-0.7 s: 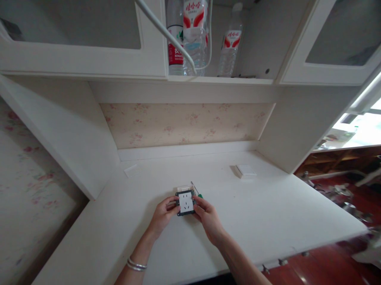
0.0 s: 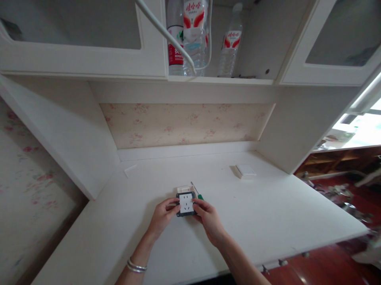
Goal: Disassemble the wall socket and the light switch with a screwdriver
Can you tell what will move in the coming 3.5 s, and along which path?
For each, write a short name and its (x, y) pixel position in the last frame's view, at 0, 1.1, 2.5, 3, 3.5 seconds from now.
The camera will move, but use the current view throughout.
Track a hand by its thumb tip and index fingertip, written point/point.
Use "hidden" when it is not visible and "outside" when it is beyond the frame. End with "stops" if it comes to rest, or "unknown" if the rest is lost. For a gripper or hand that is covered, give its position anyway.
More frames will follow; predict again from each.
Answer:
white wall socket with dark frame: (186, 203) (185, 204) (186, 205) (184, 208) (170, 203)
left hand: (180, 206)/(180, 200) (180, 206)/(180, 201) (180, 205)/(181, 205) (178, 204)/(178, 206) (165, 208)/(169, 206)
right hand: (194, 204)/(192, 200) (193, 207)/(191, 202) (192, 207)/(191, 206) (190, 208)/(188, 207) (177, 203)/(176, 201)

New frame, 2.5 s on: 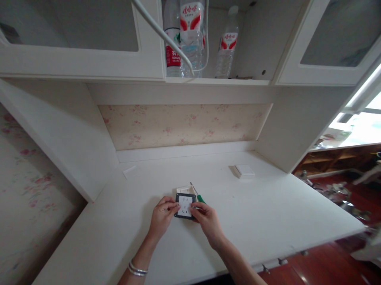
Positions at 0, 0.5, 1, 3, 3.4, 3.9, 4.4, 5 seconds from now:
white wall socket with dark frame: (185, 206) (183, 208) (170, 204) (127, 176) stops
cream socket back box: (183, 190) (183, 190) (183, 190) (155, 175) (150, 165) stops
left hand: (180, 206)/(180, 206) (177, 205)/(177, 207) (164, 209)/(168, 207) (126, 177)/(127, 177) (123, 176)/(123, 176) (138, 179)/(140, 178) (139, 186)/(141, 183) (176, 210)/(177, 209)
right hand: (191, 208)/(190, 206) (189, 209)/(188, 207) (176, 203)/(175, 202) (151, 183)/(152, 185) (145, 173)/(146, 174) (143, 178)/(141, 177) (161, 190)/(157, 187) (233, 176)/(231, 181)

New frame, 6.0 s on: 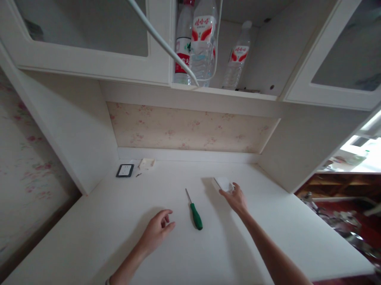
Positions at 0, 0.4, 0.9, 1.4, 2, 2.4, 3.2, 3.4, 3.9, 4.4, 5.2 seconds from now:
light switch body with white box: (224, 186) (182, 204) (171, 217) (172, 218) (172, 217) (172, 217) (172, 217) (173, 216) (174, 217) (175, 222) (175, 222)
white switch cover frame: (224, 184) (182, 200) (171, 215) (172, 216) (166, 195) (162, 180) (161, 170) stops
green-handled screwdriver: (193, 208) (193, 208) (193, 208) (193, 208) (193, 208) (193, 208) (193, 208) (194, 209) (203, 210) (208, 214) (201, 203)
left hand: (174, 223)/(173, 214) (178, 226)/(168, 199) (166, 233)/(167, 206) (165, 232)/(163, 202) (163, 207)/(157, 187) (162, 187)/(156, 176) (169, 195)/(169, 191) (174, 216)/(174, 204) (178, 227)/(175, 205) (180, 234)/(178, 211) (180, 234)/(179, 211)
right hand: (222, 190)/(233, 183) (182, 213)/(194, 196) (172, 236)/(181, 214) (181, 236)/(183, 219) (185, 233)/(184, 223) (185, 231)/(183, 226) (190, 228)/(187, 228) (194, 220)/(197, 210) (210, 210)/(212, 205) (214, 204)/(218, 206) (202, 193)/(205, 195)

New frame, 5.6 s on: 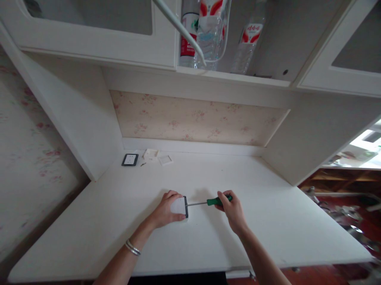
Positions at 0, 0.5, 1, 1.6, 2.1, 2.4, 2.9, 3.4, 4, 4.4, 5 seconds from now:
white switch rocker: (182, 206) (182, 206) (182, 205) (182, 205) (152, 190) (147, 187) stops
white switch rocker: (175, 206) (175, 205) (175, 206) (175, 205) (175, 205) (175, 205) (173, 205) (173, 205) (173, 205) (173, 203) (164, 176)
green-handled screwdriver: (211, 202) (205, 196) (211, 205) (211, 207) (208, 204) (203, 203) (199, 205) (203, 207) (204, 210) (205, 209) (209, 216)
left hand: (185, 219)/(184, 198) (185, 219)/(184, 198) (186, 219)/(184, 198) (185, 218)/(184, 197) (154, 196)/(151, 181) (147, 194)/(147, 180) (174, 218)/(174, 194) (175, 217)/(176, 195) (175, 217)/(176, 196) (174, 212)/(174, 194) (167, 180)/(167, 172)
right hand: (220, 191)/(221, 196) (206, 184)/(211, 189) (218, 193)/(222, 200) (221, 196)/(221, 205) (219, 195)/(219, 201) (210, 194)/(213, 198) (205, 197)/(208, 201) (214, 198)/(214, 203) (215, 205)/(214, 209) (217, 203)/(215, 207) (222, 211)/(219, 215)

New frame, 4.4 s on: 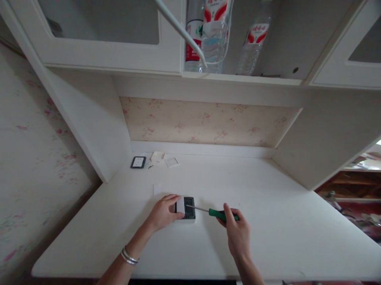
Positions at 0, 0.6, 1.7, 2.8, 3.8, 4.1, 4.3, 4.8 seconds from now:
white switch rocker: (180, 206) (171, 178) (174, 171) (172, 167) stops
green-handled screwdriver: (213, 213) (217, 220) (229, 212) (228, 196) (193, 194) (189, 192) stops
left hand: (182, 214)/(181, 196) (174, 182)/(174, 174) (175, 176)/(174, 173) (174, 177)/(175, 173) (185, 219)/(183, 195) stops
right hand: (226, 207)/(224, 211) (231, 215)/(228, 219) (242, 202)/(246, 200) (243, 180)/(240, 189) (192, 175)/(194, 184) (181, 177)/(184, 180) (186, 179)/(193, 175) (187, 185)/(191, 181)

